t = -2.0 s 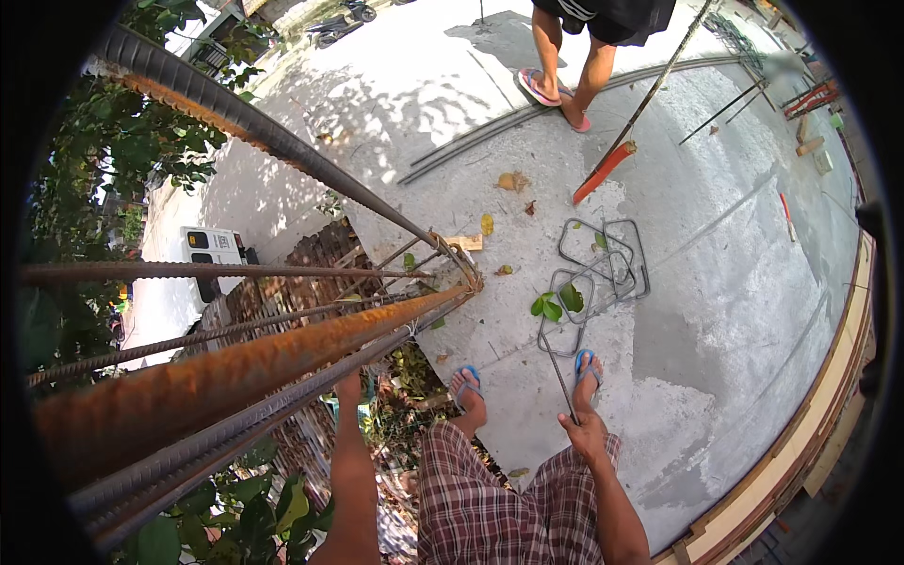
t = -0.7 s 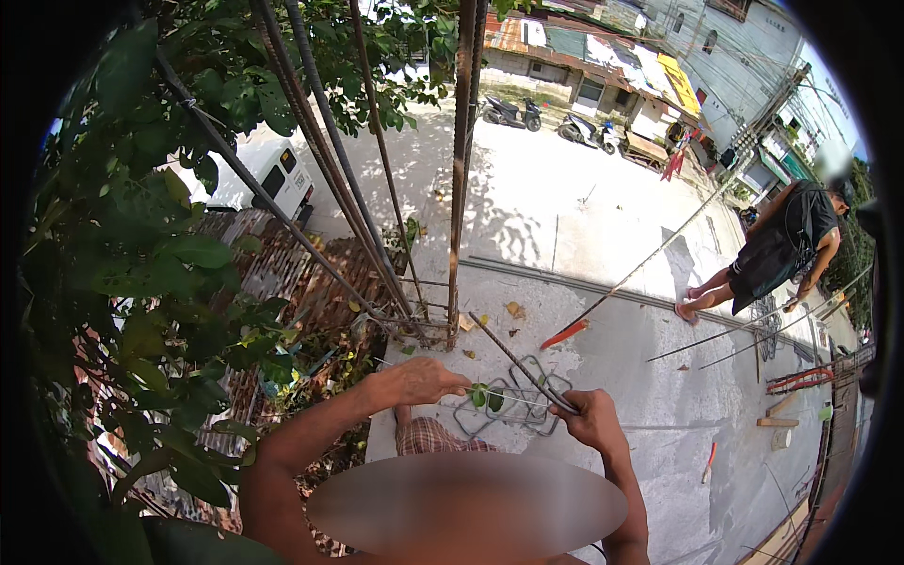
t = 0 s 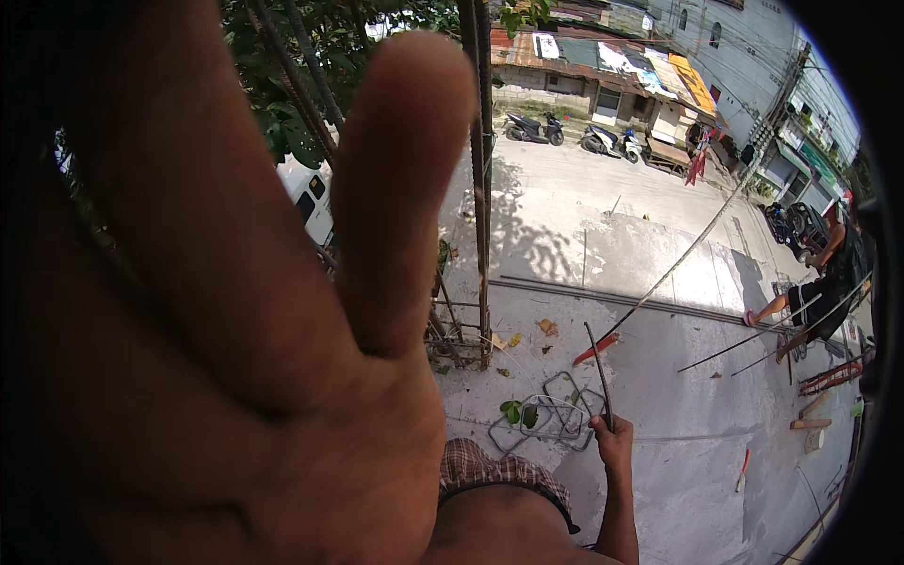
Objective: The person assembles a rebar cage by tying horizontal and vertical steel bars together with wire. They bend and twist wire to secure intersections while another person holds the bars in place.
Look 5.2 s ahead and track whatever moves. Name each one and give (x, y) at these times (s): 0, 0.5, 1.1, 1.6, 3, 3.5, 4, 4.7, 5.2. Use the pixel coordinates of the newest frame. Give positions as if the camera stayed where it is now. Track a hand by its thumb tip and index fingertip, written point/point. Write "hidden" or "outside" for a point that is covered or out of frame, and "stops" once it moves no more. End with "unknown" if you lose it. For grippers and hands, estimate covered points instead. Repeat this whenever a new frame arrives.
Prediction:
bent rebar tying hook: (603, 381) (594, 379) (593, 385) (595, 409) (586, 398) (567, 400) (515, 322) (448, 203) (410, 186)
thin tie wire: hidden hidden hidden hidden (561, 429) (549, 409) (463, 313) (290, 117) (289, 113)
left hand: (187, 400)/(158, 209) (378, 369)/(239, 205) (649, 171)/(665, 199) (774, 403)/(781, 460) (518, 432)/(540, 418) (535, 351)/(543, 383) (493, 378)/(502, 372) (267, 128)/(289, 120) (261, 132)/(289, 120)
right hand: (591, 417)/(593, 430) (583, 418)/(584, 428) (585, 421)/(586, 432) (585, 439)/(587, 443) (585, 432)/(584, 441) (555, 431)/(547, 447) (497, 393)/(498, 384) (472, 308)/(470, 287) (406, 293)/(409, 281)

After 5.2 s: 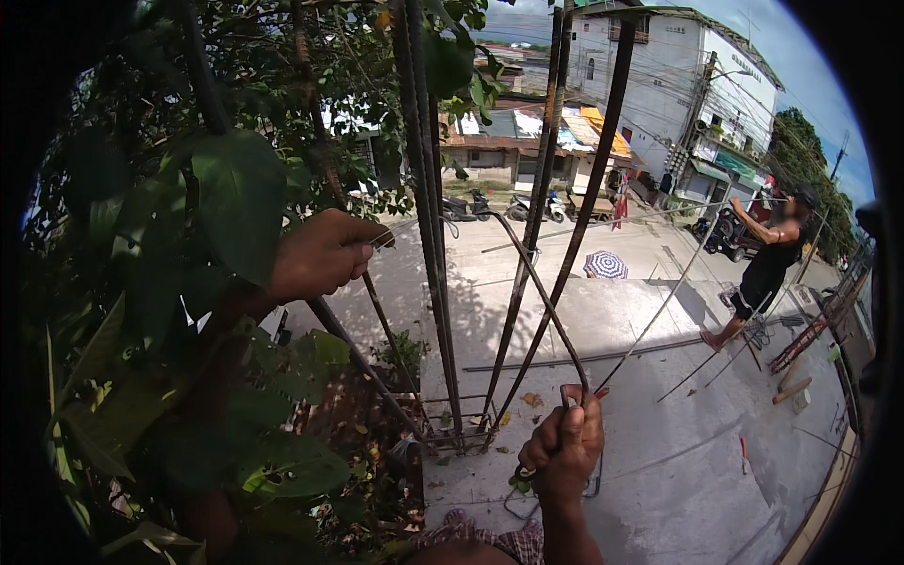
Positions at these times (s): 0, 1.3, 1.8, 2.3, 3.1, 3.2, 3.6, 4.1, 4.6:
bent rebar tying hook: (554, 316) (551, 349) (550, 376) (577, 356) (610, 393) (601, 361) (595, 361) (619, 386) (639, 328)
thin tie wire: (391, 230) (449, 296) (456, 275) (438, 261) (458, 269) (431, 253) (525, 282) (552, 280) (520, 300)
left hand: (361, 249)/(382, 236) (438, 283)/(476, 295) (433, 263)/(452, 243) (448, 263)/(469, 259) (474, 270)/(502, 272) (455, 277)/(451, 276) (462, 41)/(471, 85) (461, 53)/(423, 97) (411, 81)/(412, 116)
right hand: (583, 403)/(562, 394) (605, 418)/(572, 422) (587, 435)/(552, 440) (625, 404)/(631, 389) (653, 463)/(627, 497) (660, 435)/(637, 477) (636, 448)/(624, 464) (683, 402)/(700, 388) (728, 342)/(736, 347)

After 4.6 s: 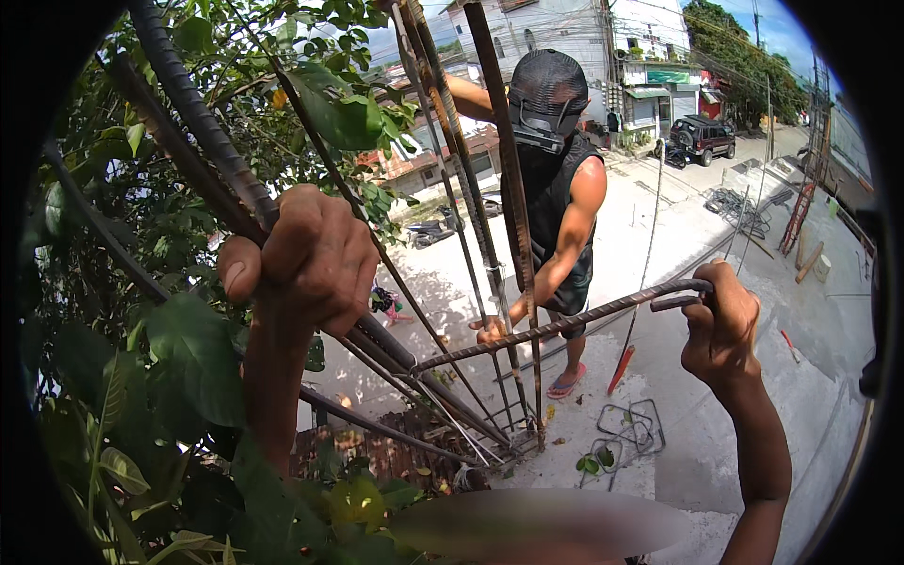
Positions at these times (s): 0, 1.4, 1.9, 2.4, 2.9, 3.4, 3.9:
bent rebar tying hook: (586, 315) (556, 470) (608, 347) (549, 288) (530, 370) (522, 401) (591, 314)
thin tie wire: (407, 371) (407, 389) (401, 378) (392, 349) (390, 330) stops
left hand: (229, 276)/(268, 264) (283, 200)/(301, 260) (258, 216)/(313, 244) (275, 204)/(315, 238) (351, 232)/(341, 244) (423, 348)/(357, 310) (417, 339)/(371, 316)
right hand: (687, 290)/(699, 289) (614, 482)/(621, 455) (672, 333)/(673, 387) (636, 284)/(647, 278) (579, 399)/(567, 426) (544, 470)/(542, 447) (632, 388)/(650, 373)

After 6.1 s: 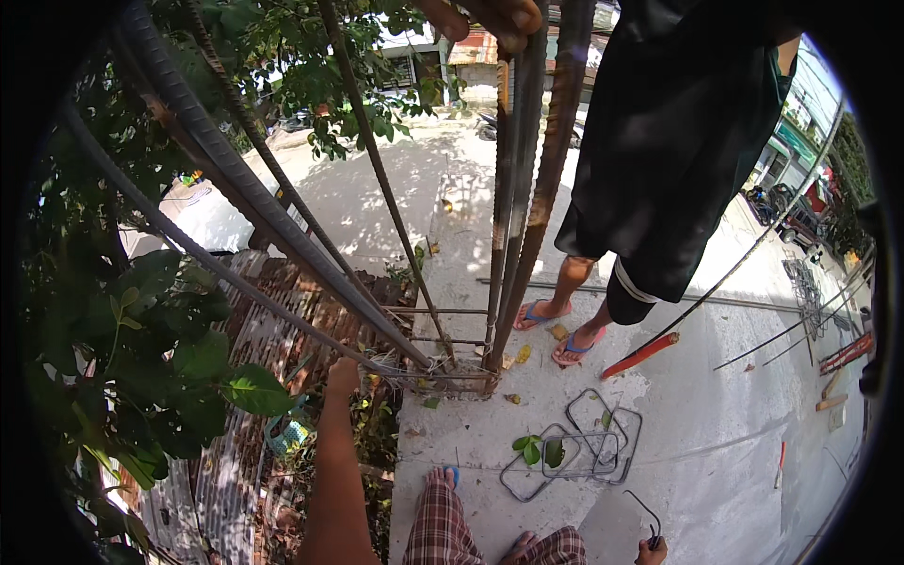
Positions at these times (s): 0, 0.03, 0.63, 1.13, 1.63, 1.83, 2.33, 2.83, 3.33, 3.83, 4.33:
bent rebar tying hook: (653, 517) (648, 518) (617, 506) (687, 494) (692, 542) (687, 531) outside outside (690, 469) (718, 479) (680, 441)
thin tie wire: hidden hidden (334, 363) (473, 511) outside outside (591, 534) outside (747, 537) (723, 525) (563, 506)
left hand: (353, 372)/(354, 362) (353, 372)/(354, 363) (321, 362)/(324, 361) (446, 498)/(441, 511) (684, 539)/outside (608, 555)/outside (622, 541)/(607, 559) outside (780, 502)/(769, 523) (728, 517)/(694, 558) (535, 501)/(549, 495)
right hand: (644, 539)/(648, 542) (640, 542)/(645, 544) (621, 533)/(628, 532) (662, 530)/(653, 540) outside outside outside outside (727, 542)/(702, 550) (731, 512)/(741, 513) (691, 477)/(687, 486)

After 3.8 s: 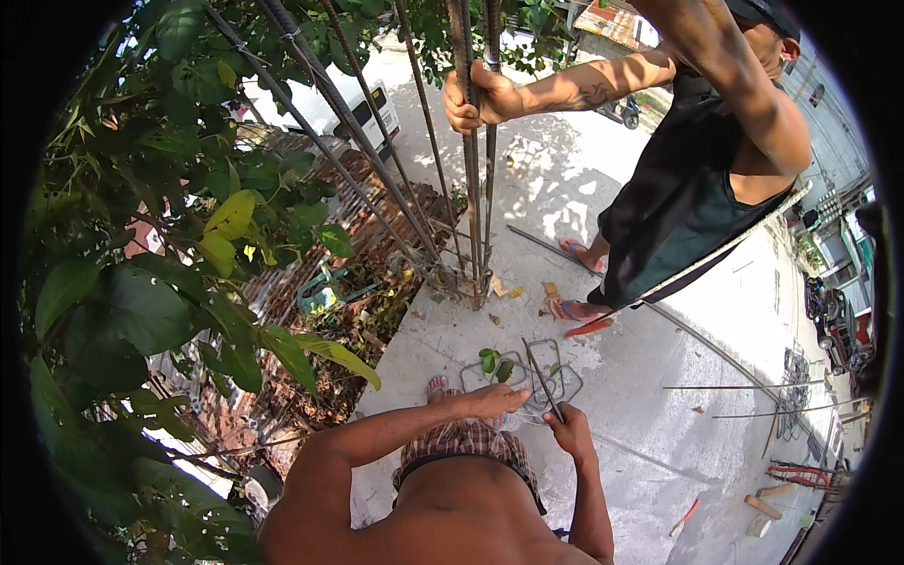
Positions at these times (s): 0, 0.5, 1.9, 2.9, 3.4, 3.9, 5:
bent rebar tying hook: (542, 381) (531, 345) (527, 345) (508, 320) (506, 330) (492, 326) (490, 327)
thin tie wire: (531, 410) (466, 356) (447, 301) (452, 296) (468, 275) (473, 277) (470, 294)
left hand: (527, 393)/(504, 411) (452, 343)/(461, 347) (447, 309)/(449, 308) (453, 304)/(457, 301) (464, 278)/(468, 273) (463, 279)/(467, 272) (472, 288)/(478, 291)
right hand: (543, 410)/(554, 424) (528, 368)/(528, 378) (519, 363)/(520, 364) (503, 338)/(498, 337) (502, 349)/(497, 348) (493, 346)/(486, 346) (487, 345)/(482, 350)

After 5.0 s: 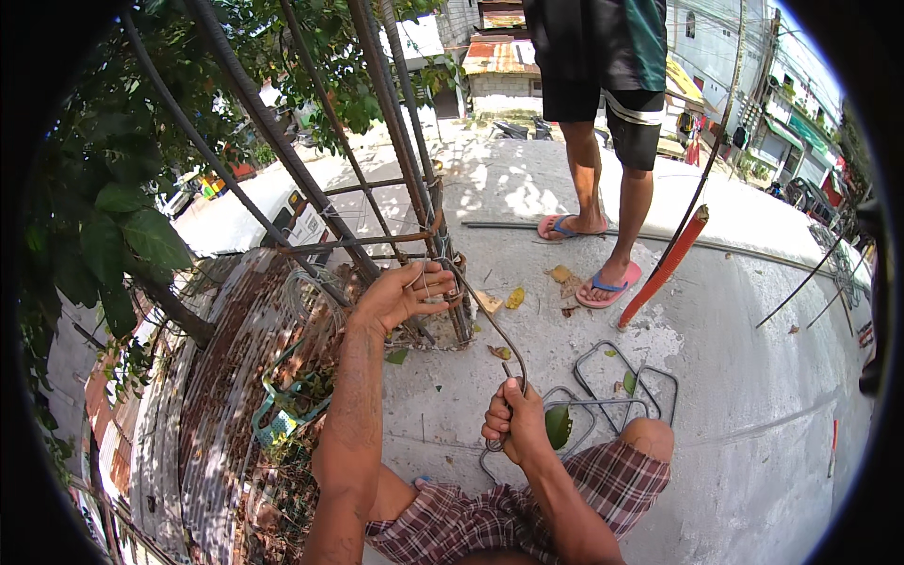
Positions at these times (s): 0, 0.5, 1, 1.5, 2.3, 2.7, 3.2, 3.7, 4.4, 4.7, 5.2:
bent rebar tying hook: (501, 332) (508, 328) (519, 336) (507, 359) (532, 301) (521, 330) (484, 365) (510, 330) (540, 298) (531, 316) (521, 318)
thin tie wire: (428, 280) (439, 266) (451, 267) (444, 261) (450, 265) (442, 261) (444, 263) (442, 273) (440, 255) (452, 266) (442, 259)
left hand: (426, 265)/(442, 269) (412, 272)/(455, 243) (435, 269)/(452, 254) (448, 262)/(459, 265) (444, 257)/(454, 251) (466, 270)/(463, 272) (474, 276)/(457, 288) (431, 280)/(430, 284) (457, 263)/(449, 255) (468, 268)/(450, 254) (445, 278)/(440, 256)
right hand: (513, 376)/(505, 395) (522, 374)/(516, 393) (532, 370)/(525, 387) (537, 394)/(518, 378) (561, 334)/(569, 348) (544, 351)/(536, 379) (503, 414)/(504, 417) (554, 379)/(568, 359) (584, 322)/(565, 356) (555, 338)/(536, 370) (540, 360)/(542, 379)

